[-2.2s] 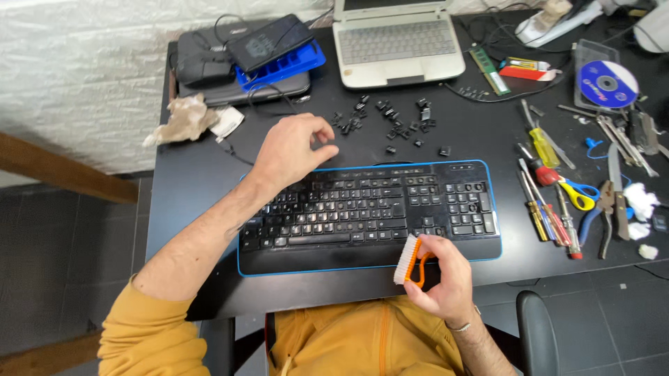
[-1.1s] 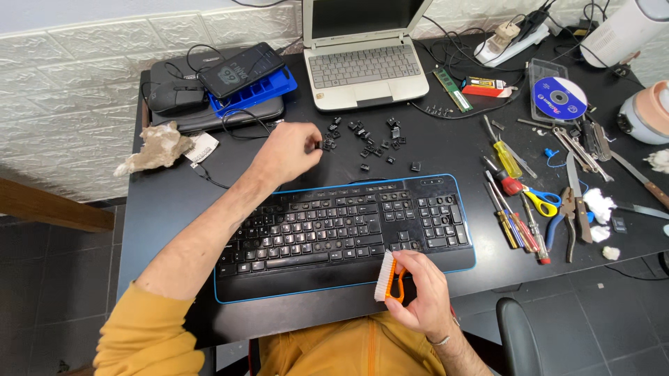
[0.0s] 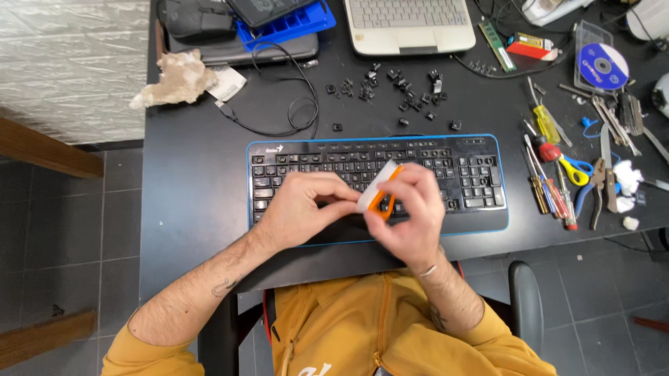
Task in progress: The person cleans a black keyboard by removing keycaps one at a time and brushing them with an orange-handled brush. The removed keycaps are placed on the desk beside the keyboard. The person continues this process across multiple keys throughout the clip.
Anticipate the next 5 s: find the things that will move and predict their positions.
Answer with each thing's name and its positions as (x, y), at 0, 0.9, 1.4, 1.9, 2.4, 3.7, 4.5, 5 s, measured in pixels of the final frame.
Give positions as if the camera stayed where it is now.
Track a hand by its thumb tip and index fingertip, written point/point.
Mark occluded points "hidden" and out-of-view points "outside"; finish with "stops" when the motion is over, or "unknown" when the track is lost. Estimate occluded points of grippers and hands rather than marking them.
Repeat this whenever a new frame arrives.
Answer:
orange brush with white bristles: (382, 190) (365, 212) (386, 184) (370, 207) (388, 187) (386, 181) (370, 202) (405, 172)
small black keycap: (358, 203) (354, 192) (357, 203) (356, 200) (358, 206) (355, 196) (354, 188) (360, 205)
left hand: (361, 207)/(365, 199) (351, 193)/(358, 185) (352, 204)/(357, 198) (352, 202)/(356, 194) (353, 209)/(357, 200) (354, 197)/(357, 187) (352, 195)/(355, 171) (357, 206)/(360, 195)
right hand: (364, 208)/(381, 187) (352, 239)/(377, 201) (365, 203)/(394, 184) (350, 237)/(381, 203) (366, 206)/(399, 188) (362, 204)/(398, 184) (351, 231)/(386, 197) (382, 191)/(416, 175)

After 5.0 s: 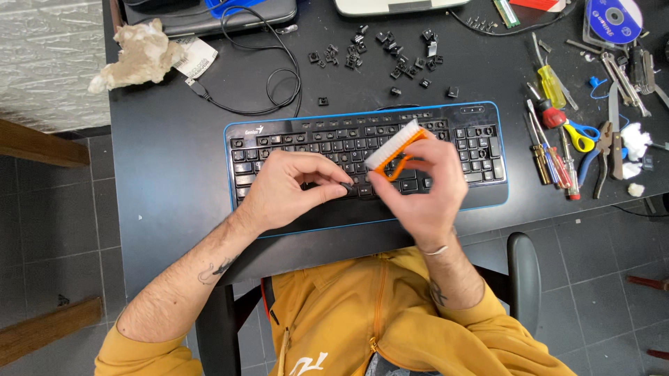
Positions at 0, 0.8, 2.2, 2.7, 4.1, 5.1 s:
orange brush with white bristles: (396, 149) (370, 172) (359, 189) (360, 187) (354, 182) (427, 193)
small black keycap: (349, 188) (346, 188) hidden (336, 164) (341, 175) (276, 178)
left hand: (346, 189)/(348, 177) (345, 186)/(355, 179) (346, 190)/(354, 186) (332, 168)/(338, 153) (340, 176)/(346, 167) (280, 184)/(281, 172)
right hand: (372, 172)/(409, 152) (351, 196)/(380, 171) (345, 218)/(379, 177) (346, 215)/(379, 174) (338, 208)/(371, 170) (419, 216)/(453, 185)

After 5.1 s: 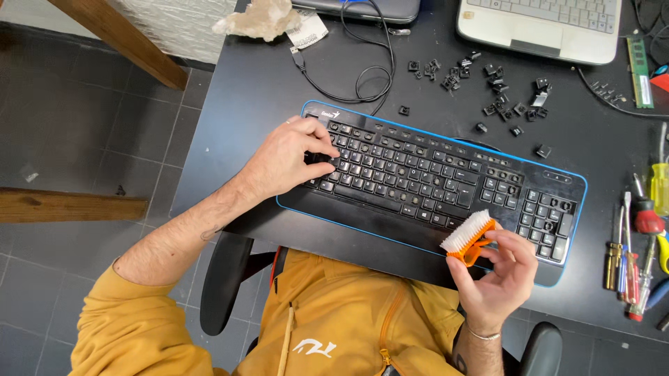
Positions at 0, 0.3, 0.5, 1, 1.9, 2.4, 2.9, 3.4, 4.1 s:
left hand: (333, 167)/(339, 157) (335, 175)/(340, 158) (334, 171)/(339, 157) (334, 169)/(339, 160) (334, 162)/(341, 166) (332, 164)/(342, 160) (332, 159)/(334, 159) (320, 157)/(319, 174) (330, 167)/(326, 174)

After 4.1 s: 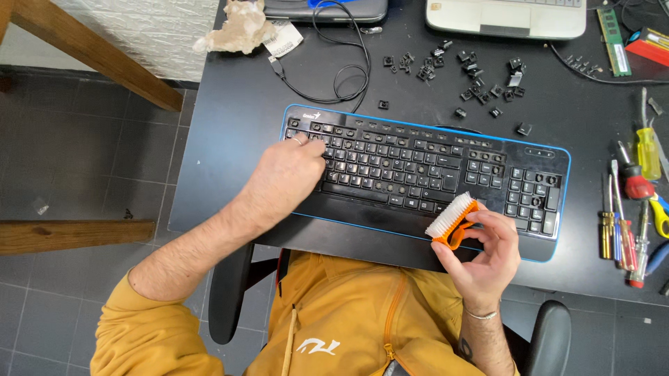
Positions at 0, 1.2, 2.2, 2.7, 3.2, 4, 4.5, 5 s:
small black keycap: (515, 78) (515, 78) (515, 78) (515, 78) (515, 78) hidden hidden (485, 87)
left hand: (315, 167)/(312, 174) (359, 212)/(345, 170) (366, 235)/(347, 171) (367, 238)/(347, 172) (397, 188)/(385, 137) (524, 74)/(515, 47) (512, 83)/(512, 56) (489, 102)/(505, 94)
right hand: (436, 239)/(479, 217) (430, 243)/(479, 221) (429, 242)/(475, 221) (430, 242)/(473, 221) (430, 243)/(470, 220) (430, 245)/(467, 225) (428, 244)/(464, 224) (430, 240)/(460, 223)

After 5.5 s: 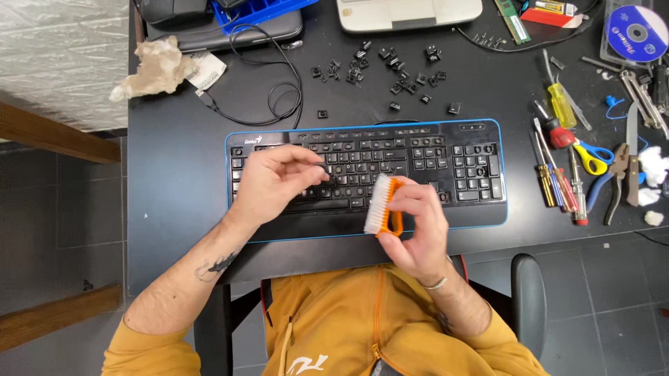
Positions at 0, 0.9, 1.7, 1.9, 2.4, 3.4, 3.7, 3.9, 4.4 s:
orange brush with white bristles: (385, 206) (390, 192) (360, 214) (357, 217) (348, 215) (374, 198) (370, 197) (388, 191) (360, 200)
small black keycap: (322, 167) (342, 195) (338, 186) (341, 191) (343, 201) (346, 210) (344, 212) (335, 192) (338, 193)
left hand: (320, 173)/(323, 158) (339, 199)/(345, 187) (337, 194)/(343, 176) (340, 197)/(344, 182) (341, 205)/(347, 195) (345, 216)/(349, 204) (343, 219)/(344, 210) (334, 195)/(336, 186) (345, 215)/(348, 191)
right hand: (381, 232)/(391, 204) (384, 214)/(395, 198) (350, 245)/(364, 208) (347, 253)/(358, 209) (335, 240)/(346, 209) (356, 226)/(377, 205) (350, 219)/(367, 201) (375, 214)/(392, 194) (344, 227)/(359, 204)

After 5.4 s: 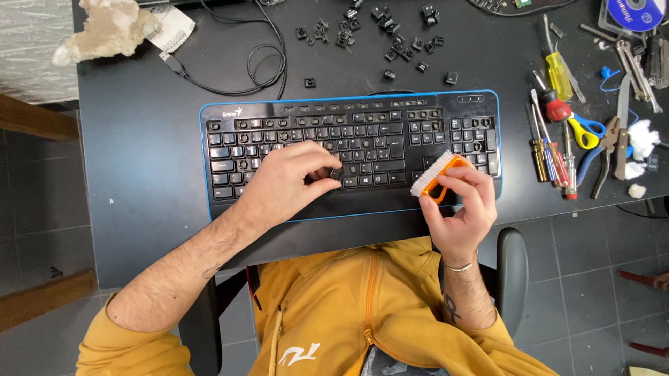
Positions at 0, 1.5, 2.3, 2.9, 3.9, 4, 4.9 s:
orange brush with white bristles: (438, 175) (429, 185) stops
left hand: (333, 181)/(340, 168) (340, 175)/(341, 174) (338, 175)/(346, 159) (345, 184)/(346, 171) (340, 216)/(333, 199) (340, 216)/(334, 201) (348, 219)/(335, 209)
right hand: (421, 191)/(440, 179) (408, 205)/(429, 191) stops

